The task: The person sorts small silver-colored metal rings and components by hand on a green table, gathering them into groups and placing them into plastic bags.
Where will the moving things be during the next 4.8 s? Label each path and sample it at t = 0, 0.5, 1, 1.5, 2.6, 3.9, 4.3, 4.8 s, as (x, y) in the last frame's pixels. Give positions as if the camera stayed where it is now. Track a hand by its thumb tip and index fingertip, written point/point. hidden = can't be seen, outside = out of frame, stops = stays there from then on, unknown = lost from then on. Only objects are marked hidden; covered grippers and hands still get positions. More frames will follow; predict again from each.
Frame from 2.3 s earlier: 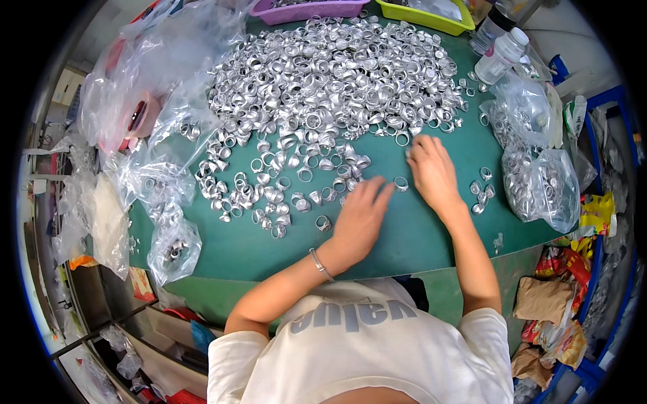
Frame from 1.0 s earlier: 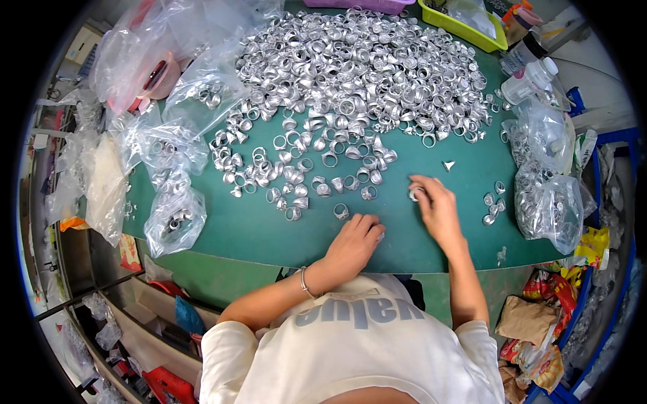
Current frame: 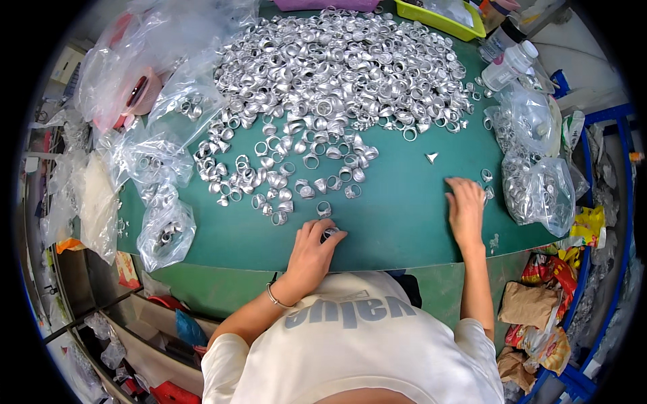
silver ring: (353, 191) (354, 188) (341, 182) (463, 184) hidden hidden hidden hidden
silver ring: hidden hidden hidden hidden (373, 191) (456, 186) (457, 185) hidden
left hand: (331, 246)/(342, 234) (319, 216)/(312, 194) (319, 208)/(315, 186) (342, 201)/(341, 173) (361, 206)/(367, 193) (353, 209)/(355, 203) (356, 209)/(356, 204) (349, 207)/(351, 196)
right hand: (453, 195)/(453, 179) (359, 198)/(361, 192) (352, 198)/(342, 183) (450, 189)/(461, 175) (377, 205)/(372, 181) (451, 192)/(458, 186) (374, 145)/(380, 136) (452, 190)/(460, 183)

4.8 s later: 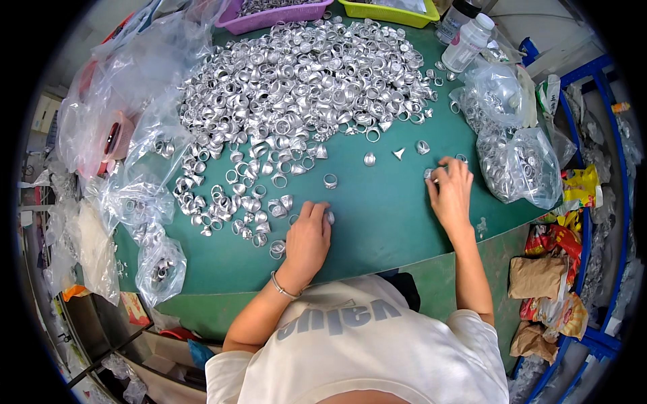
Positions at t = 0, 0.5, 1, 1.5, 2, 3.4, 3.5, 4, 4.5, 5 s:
silver ring: (330, 217) (329, 217) (332, 217) (334, 214) (344, 214) (285, 243) (284, 243) (307, 236) (287, 246) (266, 256)
silver ring: hidden hidden hidden hidden hidden (298, 220) (300, 220) (318, 233) hidden hidden
left hand: (325, 218)/(326, 206) (332, 222)/(331, 207) (334, 225)/(333, 207) (336, 222)/(332, 206) (338, 214)/(342, 203) (292, 251)/(282, 236) (290, 250)/(281, 238) (306, 243)/(309, 234) (293, 256)/(289, 247) (269, 263)/(264, 255)
right hand: (428, 182)/(435, 173) (441, 160)/(445, 148) (386, 164)/(385, 142) (444, 117)/(453, 110) (366, 181)/(369, 171) (319, 231)/(309, 219) (309, 225)/(303, 218) (321, 241)/(310, 224) (441, 179)/(445, 167) (320, 241)/(309, 220)

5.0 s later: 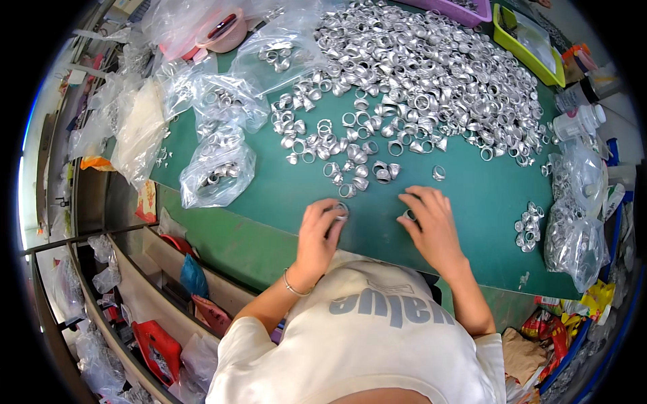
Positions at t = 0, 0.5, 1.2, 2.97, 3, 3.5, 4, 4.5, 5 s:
silver ring: hidden (349, 191) (354, 202) (305, 187) (309, 189) (270, 206) (281, 181) (266, 188) (279, 196)
silver ring: hidden hidden hidden (327, 180) (327, 177) (282, 183) stops
silver ring: hidden hidden hidden hidden hidden hidden (293, 141) (308, 178) (318, 188)
left hand: (339, 220)/(341, 209) (340, 207)/(337, 189) (349, 212)/(350, 204) (306, 195)/(303, 187) (311, 197)/(307, 188) (278, 213)/(273, 207) (287, 190)/(281, 183) (276, 195)/(270, 183) (280, 204)/(277, 188)
right hand: (402, 222)/(404, 198) (402, 189)/(401, 173) (370, 180)/(371, 171) (335, 189)/(329, 175) (335, 186)/(329, 171) (291, 186)/(284, 176) (302, 142)/(294, 134) (311, 173)/(307, 173) (309, 204)/(299, 189)

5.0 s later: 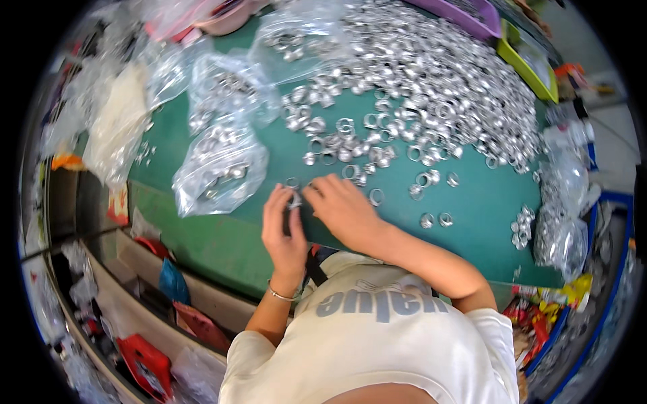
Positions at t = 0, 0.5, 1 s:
silver ring: (293, 200) (405, 219) (456, 223)
silver ring: (337, 191) (355, 204) (355, 204)
left hand: (292, 209)/(291, 191) (397, 227)/(404, 217) (453, 227)/(452, 219)
right hand: (324, 208)/(313, 192) (456, 216)/(458, 203) (484, 228)/(494, 213)

